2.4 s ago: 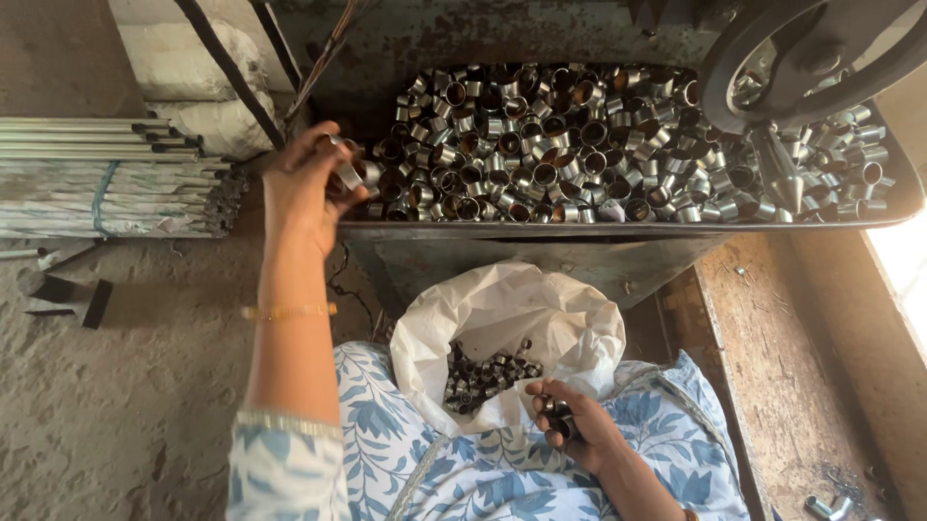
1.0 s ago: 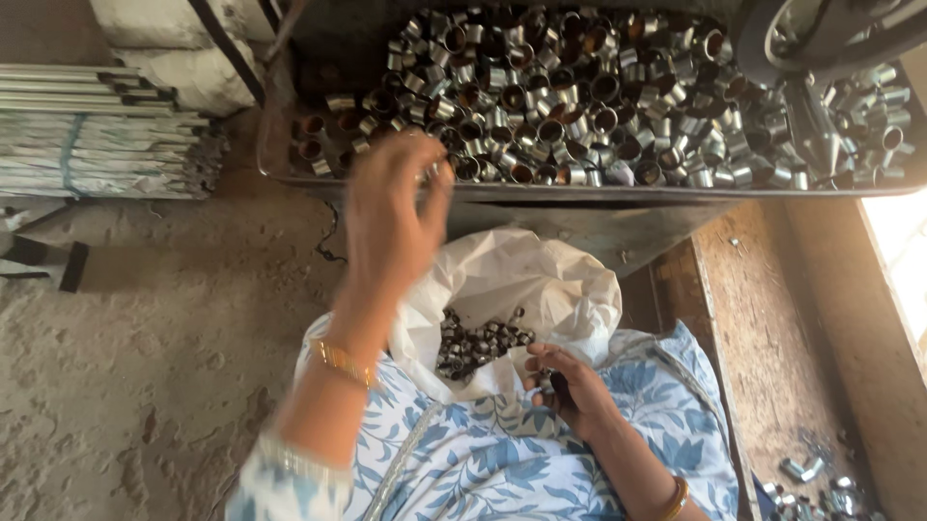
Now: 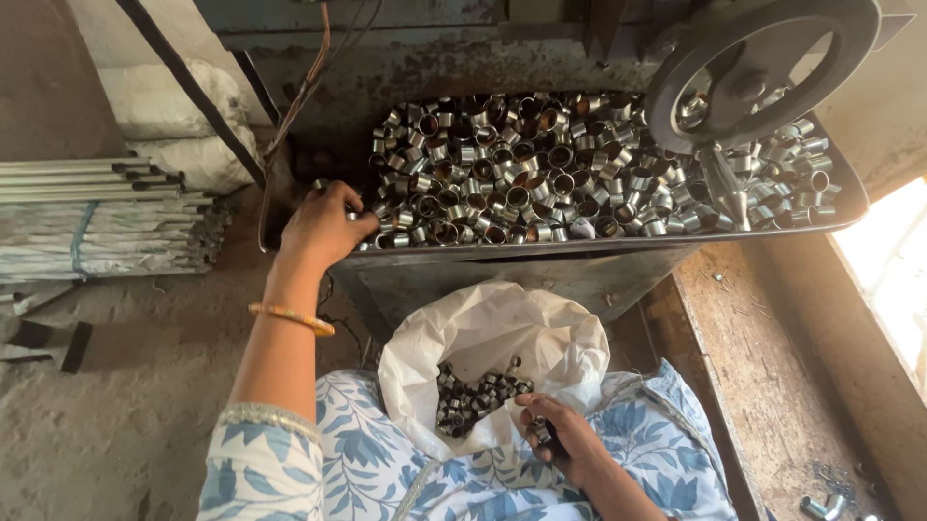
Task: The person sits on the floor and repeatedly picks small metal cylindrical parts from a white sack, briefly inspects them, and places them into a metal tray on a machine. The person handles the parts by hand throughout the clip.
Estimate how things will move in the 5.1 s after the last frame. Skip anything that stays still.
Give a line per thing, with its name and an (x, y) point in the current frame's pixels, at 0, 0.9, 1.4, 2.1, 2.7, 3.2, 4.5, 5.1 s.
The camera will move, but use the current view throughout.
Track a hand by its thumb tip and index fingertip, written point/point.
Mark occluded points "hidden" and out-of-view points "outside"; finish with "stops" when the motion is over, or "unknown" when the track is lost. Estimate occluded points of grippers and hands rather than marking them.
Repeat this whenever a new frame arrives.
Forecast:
few shiny metal sleeves: (336, 200) (320, 192) (441, 345) hidden hidden hidden hidden hidden
left hand: (376, 225)/(352, 206) (318, 169)/(316, 161) (409, 308)/(450, 297) (471, 354)/(472, 342) (414, 199)/(362, 183) (403, 205)/(352, 191) (395, 218)/(347, 195) (397, 218)/(344, 188)
right hand: (533, 403)/(519, 401) (538, 401)/(523, 400) (542, 389)/(526, 397) (615, 324)/(636, 305) (721, 173)/(741, 174) (729, 180)/(741, 180) (750, 196)/(743, 171) (573, 180)/(580, 161)

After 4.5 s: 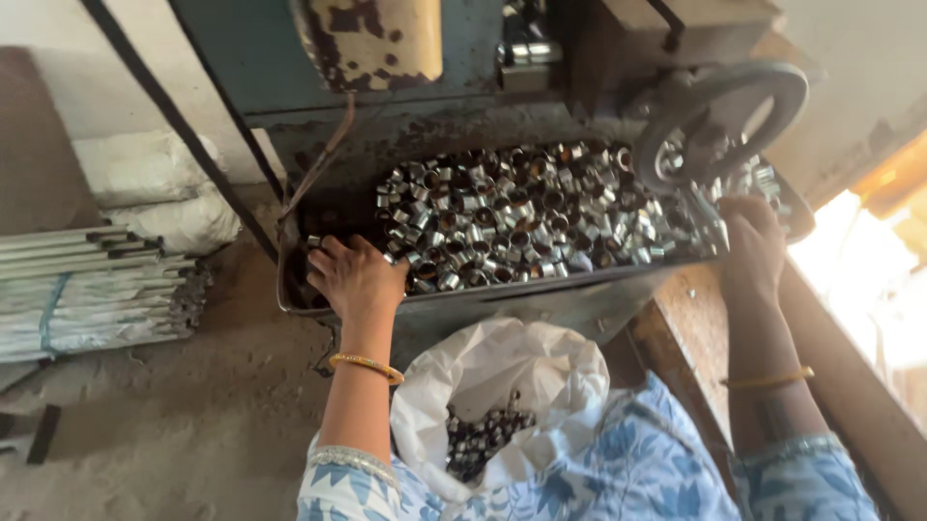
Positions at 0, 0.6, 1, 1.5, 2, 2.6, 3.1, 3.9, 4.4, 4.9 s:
handful of shiny metal sleeves: hidden hidden (342, 239) (438, 342) (484, 382) (501, 397) (475, 419) (544, 441) (541, 475) (500, 459)
left hand: (403, 264)/(355, 246) (404, 263)/(349, 239) (346, 225)/(338, 236) (413, 319)/(440, 306) (456, 364)/(493, 351) (496, 394)/(507, 388) (472, 420)/(479, 416) (529, 419)/(536, 386) (534, 458)/(550, 438) (503, 442)/(499, 439)
right hand: (729, 219)/(719, 196) (570, 216)/(575, 198) (570, 214)/(577, 200) (575, 218)/(580, 208) (573, 220)/(577, 212) (573, 222)/(579, 212) (587, 212)/(596, 200) (544, 385)/(529, 360) (577, 493)/(558, 447) (819, 306)/(807, 296)

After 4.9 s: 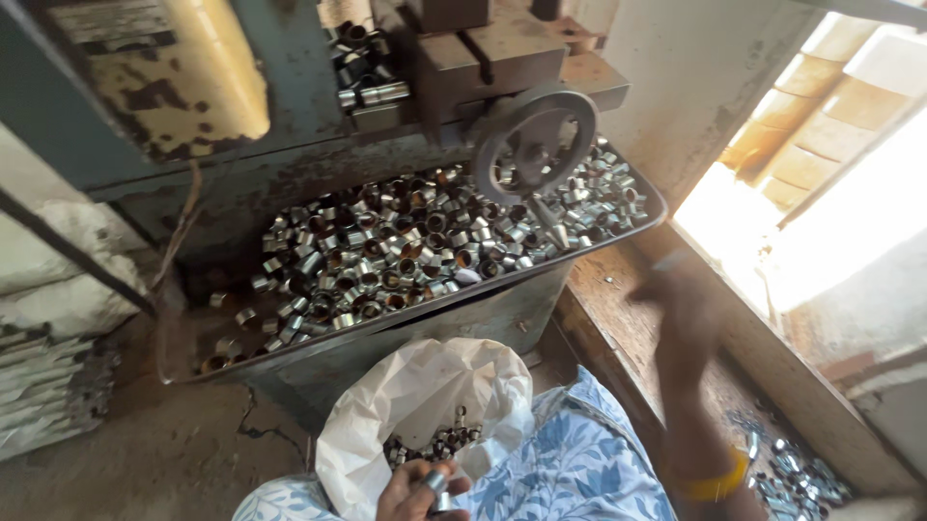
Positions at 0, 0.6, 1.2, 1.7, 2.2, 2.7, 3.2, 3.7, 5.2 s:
handful of shiny metal sleeves: (437, 491) (450, 506) outside outside (421, 492) (426, 474) (427, 497) (426, 461) hidden
bunch of small dark metal rings: hidden hidden hidden hidden (659, 212) (430, 440) hidden hidden hidden
left hand: (438, 473)/(434, 470) (445, 497)/(457, 483) (446, 510)/(454, 491) outside (409, 479)/(422, 465) (397, 461)/(430, 442) (417, 477)/(436, 456) (431, 460)/(428, 447) (308, 346)/(255, 318)
right hand: (655, 289)/(651, 281) (900, 34)/(874, 22) (559, 216)/(604, 183) (593, 191)/(618, 187) (681, 173)/(668, 188) (423, 394)/(410, 413) (434, 420)/(425, 416) (434, 494)/(416, 449) (320, 360)/(326, 314)

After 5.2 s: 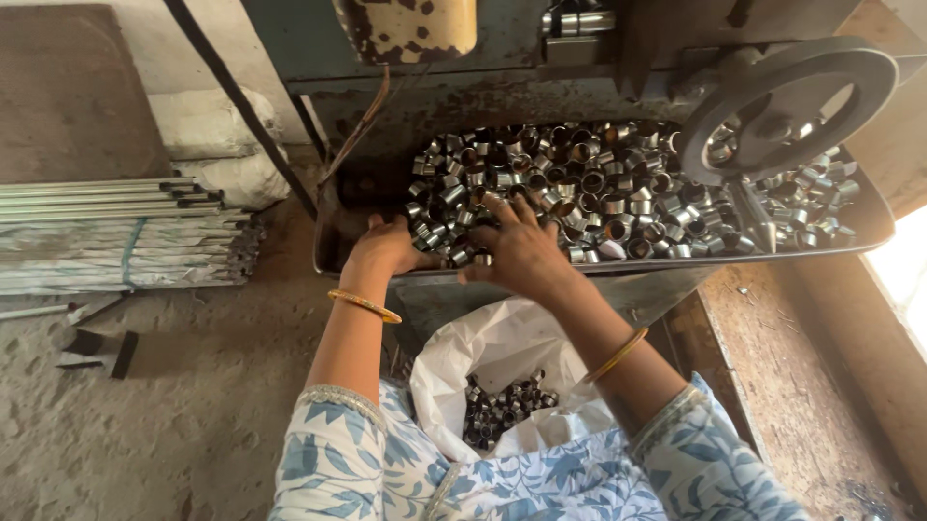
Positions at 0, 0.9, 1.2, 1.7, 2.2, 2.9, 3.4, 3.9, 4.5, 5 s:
handful of shiny metal sleeves: (442, 249) (545, 270) (589, 372) (569, 407) (489, 418) (508, 413) hidden hidden hidden hidden
left hand: (442, 265)/(397, 223) (558, 292)/(532, 247) (626, 390)/(584, 330) (552, 380)/(550, 358) (484, 388)/(501, 380) (506, 384)/(499, 371) (494, 341)/(499, 339) (412, 209)/(379, 177) (456, 257)/(423, 233) (440, 266)/(410, 224)
right hand: (461, 282)/(473, 238) (614, 231)/(579, 223) (632, 343)/(584, 332) (619, 380)/(575, 369) (591, 356)/(559, 354) (604, 384)/(567, 393) (578, 397)/(564, 412) (569, 410)/(555, 419) stops

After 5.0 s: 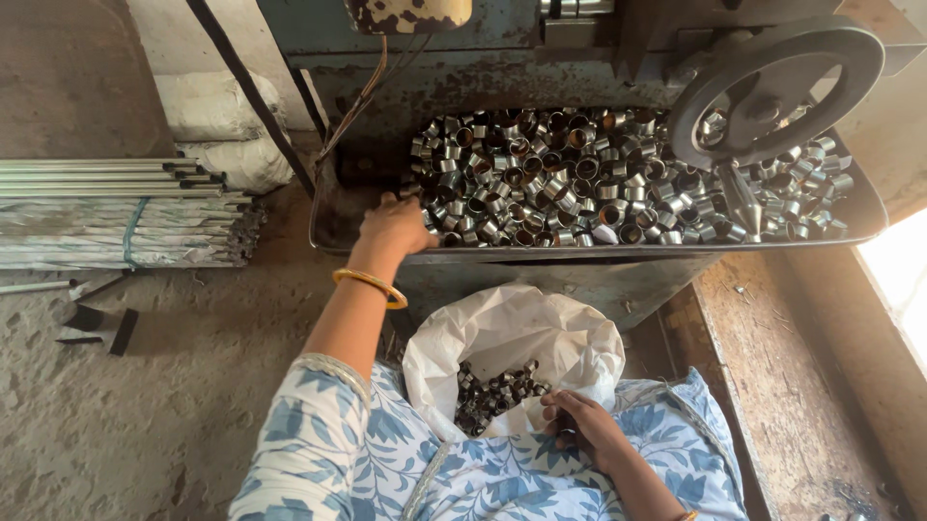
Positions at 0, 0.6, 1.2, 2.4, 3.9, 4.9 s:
handful of shiny metal sleeves: (411, 211) (393, 203) (416, 221) (492, 360) hidden hidden
few shiny metal sleeves: hidden hidden hidden hidden (423, 195) (407, 177)
left hand: (436, 246)/(408, 205) (408, 202)/(394, 173) (396, 192)/(418, 181) (483, 379)/(501, 344) (432, 205)/(411, 162) (416, 177)/(404, 153)

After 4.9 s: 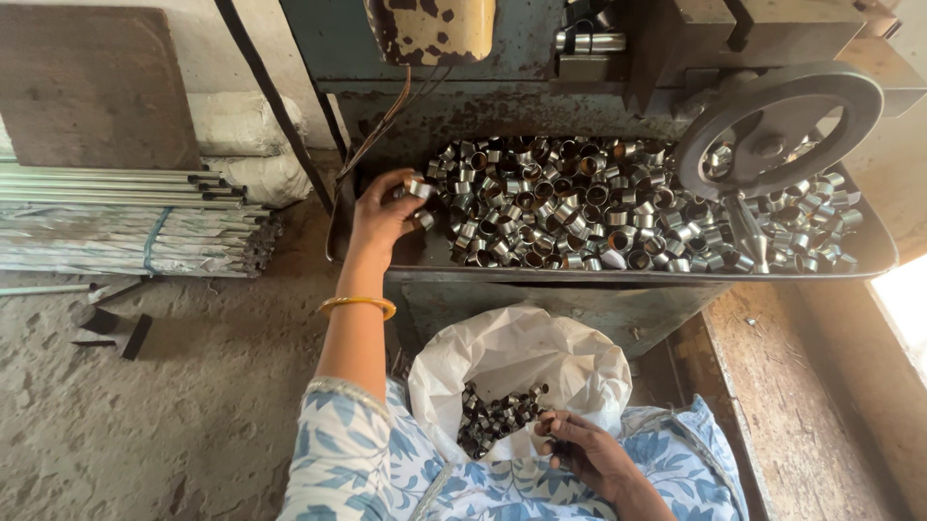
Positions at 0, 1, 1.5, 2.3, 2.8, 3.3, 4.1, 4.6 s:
bunch of small dark metal rings: (555, 437) (555, 438) (552, 440) (561, 431) (560, 432) (557, 432) (561, 434) (573, 417)
few shiny metal sleeves: (416, 200) (501, 391) (512, 404) hidden hidden hidden hidden hidden
handful of shiny metal sleeves: hidden hidden hidden hidden (467, 230) (417, 216) (464, 237) (539, 394)
left hand: (424, 199)/(414, 177) (502, 386)/(513, 386) (512, 400)/(504, 400) (519, 329)/(526, 313) (471, 261)/(466, 214) (410, 202)/(407, 187) (453, 237)/(450, 213) (540, 401)/(542, 370)
right hand: (554, 421)/(543, 419) (559, 415)/(542, 417) (555, 418)/(536, 415) (566, 408)/(548, 406) (566, 413)/(549, 412) (562, 415)/(549, 414) (569, 413)/(552, 412) (594, 374)/(555, 364)

